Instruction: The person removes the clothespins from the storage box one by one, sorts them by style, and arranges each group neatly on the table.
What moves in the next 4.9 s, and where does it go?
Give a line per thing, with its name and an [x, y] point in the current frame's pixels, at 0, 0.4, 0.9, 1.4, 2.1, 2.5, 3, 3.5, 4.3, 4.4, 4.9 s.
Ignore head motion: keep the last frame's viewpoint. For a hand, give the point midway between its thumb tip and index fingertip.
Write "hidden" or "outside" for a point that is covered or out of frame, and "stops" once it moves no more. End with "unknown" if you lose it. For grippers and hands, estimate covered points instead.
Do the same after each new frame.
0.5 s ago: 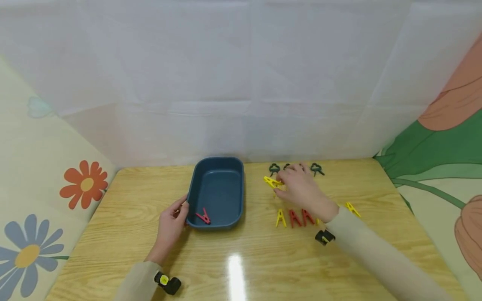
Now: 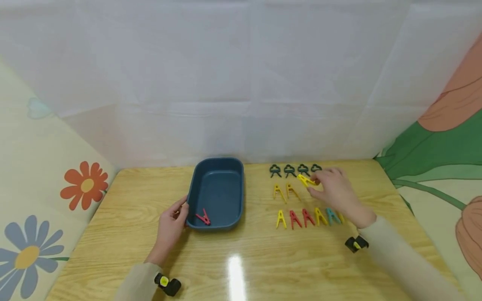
yellow plastic clothespin: [306, 181] [338, 185] [359, 195] [362, 207] stops
right hand: [294, 185] [323, 189] [343, 199] [346, 211] [350, 207] [331, 192] [281, 179] [225, 183] [191, 213] [192, 214] [196, 212]

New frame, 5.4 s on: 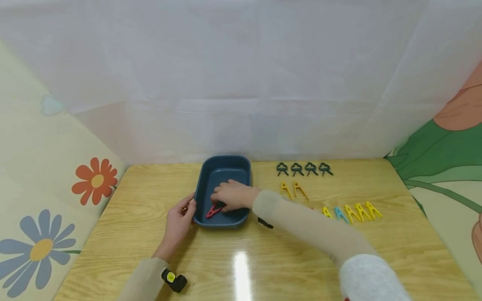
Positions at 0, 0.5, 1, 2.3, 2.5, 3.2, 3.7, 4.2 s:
red plastic clothespin: [213, 212] [212, 212] [215, 206] [276, 182] [293, 181] [347, 187] [375, 200] [384, 206]
right hand: [204, 207] [205, 208] [207, 204] [267, 182] [283, 182] [335, 189] [361, 204] [368, 210]

